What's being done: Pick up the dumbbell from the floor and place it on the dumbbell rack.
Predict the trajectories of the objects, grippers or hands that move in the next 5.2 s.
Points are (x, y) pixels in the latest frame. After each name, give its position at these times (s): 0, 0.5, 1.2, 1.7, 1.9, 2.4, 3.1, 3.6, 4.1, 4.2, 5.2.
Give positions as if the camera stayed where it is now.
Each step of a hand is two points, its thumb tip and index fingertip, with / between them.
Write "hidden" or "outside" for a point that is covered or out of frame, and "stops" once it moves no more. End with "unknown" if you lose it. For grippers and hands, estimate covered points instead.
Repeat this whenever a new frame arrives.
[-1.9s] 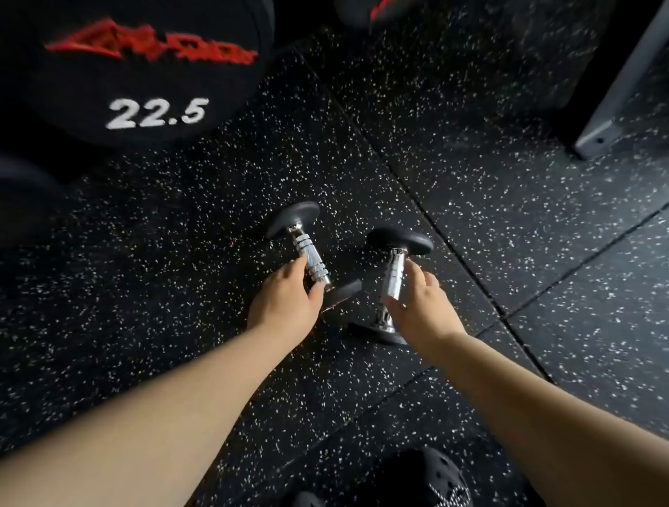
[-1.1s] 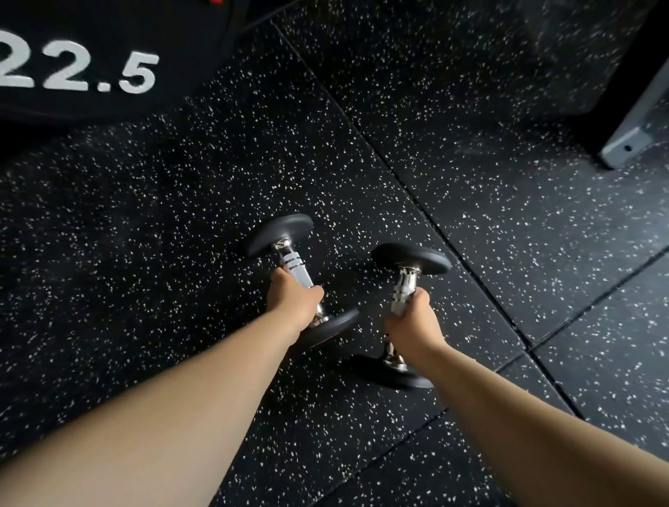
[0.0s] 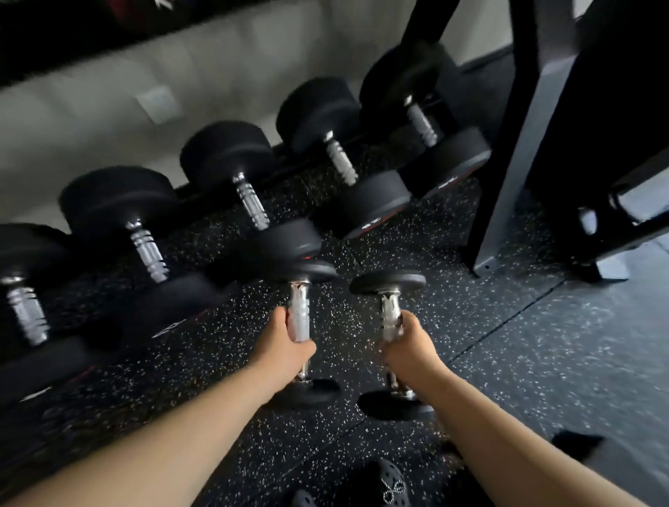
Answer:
small black 2.5 dumbbell with chrome handle: (300, 329) (191, 336) hidden hidden hidden hidden hidden hidden hidden hidden outside
small black 2.5 dumbbell with chrome handle: (393, 341) (378, 308) hidden hidden hidden hidden hidden hidden outside outside outside
left hand: (311, 342)/(295, 313) (225, 364)/(189, 312) unknown
right hand: (389, 346)/(385, 325) (359, 317)/(355, 280) unknown

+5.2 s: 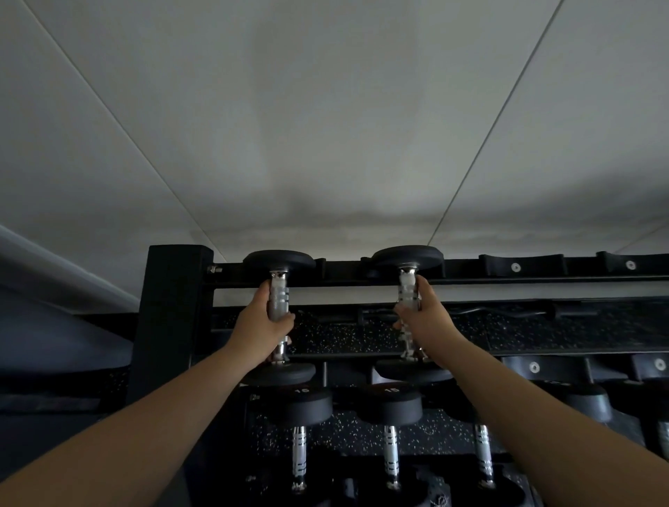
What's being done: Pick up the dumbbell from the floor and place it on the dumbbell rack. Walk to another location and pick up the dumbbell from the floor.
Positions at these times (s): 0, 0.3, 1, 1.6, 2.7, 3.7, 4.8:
small black 2.5 dumbbell with chrome handle: (279, 316) (278, 319) (279, 321) (279, 322) (281, 341) (281, 341) hidden
left hand: (294, 314)/(280, 280) (293, 317)/(282, 284) (296, 318)/(280, 284) (297, 322)/(278, 286) outside outside unknown
right hand: (398, 306)/(411, 273) (401, 314)/(415, 280) (401, 316)/(414, 283) (404, 319)/(422, 285) (381, 474)/(384, 397) outside unknown

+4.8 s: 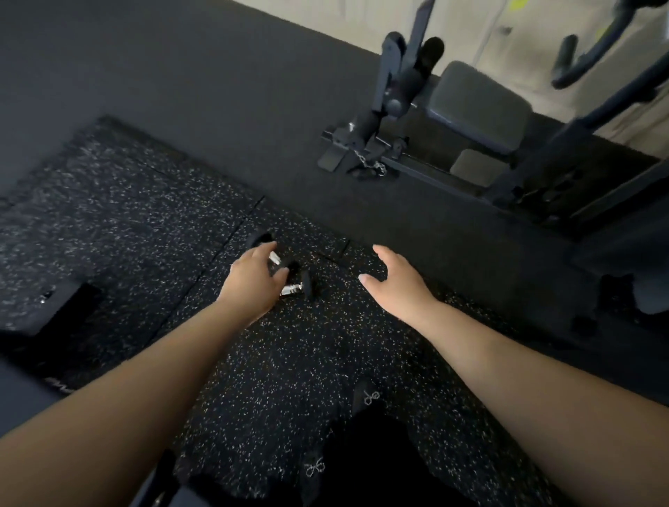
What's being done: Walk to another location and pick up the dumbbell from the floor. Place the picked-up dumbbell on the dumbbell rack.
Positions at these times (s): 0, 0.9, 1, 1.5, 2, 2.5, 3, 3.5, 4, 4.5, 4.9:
thicker black dumbbell with chrome handle: (275, 258) (275, 258) (275, 258) (275, 258) (275, 258) (271, 256) (272, 255) (277, 250) (275, 221) (325, 209) (417, 265)
thicker black dumbbell with chrome handle: (290, 290) (290, 290) (290, 290) (290, 290) (290, 290) (286, 293) (286, 292) (287, 290) (296, 268) (345, 281) (431, 364)
left hand: (286, 267)/(271, 242) (234, 190)/(236, 171) (236, 190)/(240, 171) (261, 219)/(266, 206) (269, 253)/(277, 241) (278, 266)/(288, 261) (278, 266)/(286, 262) (287, 255)/(292, 252) (293, 219)/(295, 219) (354, 205)/(353, 208) (461, 268)/(454, 271)
right hand: (361, 273)/(376, 243) (283, 206)/(308, 192) (281, 209)/(307, 199) (281, 238)/(301, 234) (274, 273)/(290, 274) (286, 285)/(301, 289) (286, 285)/(300, 287) (288, 282)/(299, 282) (295, 259)/(314, 258) (346, 267)/(373, 269) (435, 347)/(470, 353)

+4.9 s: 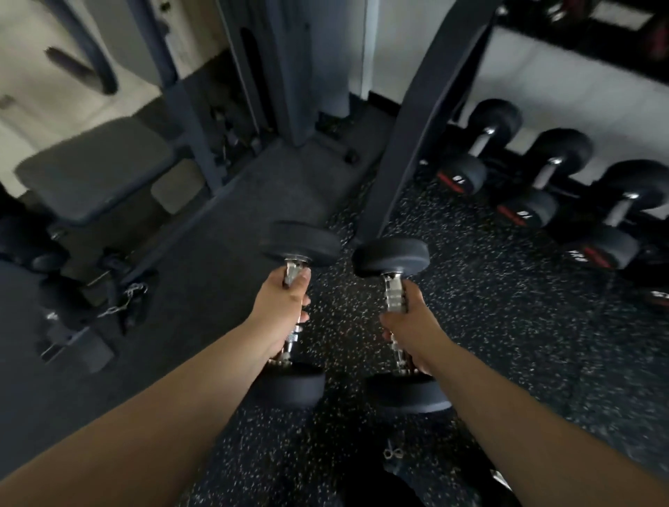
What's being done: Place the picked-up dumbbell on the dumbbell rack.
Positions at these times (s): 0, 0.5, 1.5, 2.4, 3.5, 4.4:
thicker black dumbbell with chrome handle: (290, 314) (404, 185) outside outside outside outside
thicker black dumbbell with chrome handle: (398, 322) (507, 243) outside outside outside outside
left hand: (305, 266)/(305, 273) (433, 152)/(428, 162) outside outside outside outside
right hand: (383, 315)/(391, 279) (497, 231)/(518, 207) outside outside outside outside

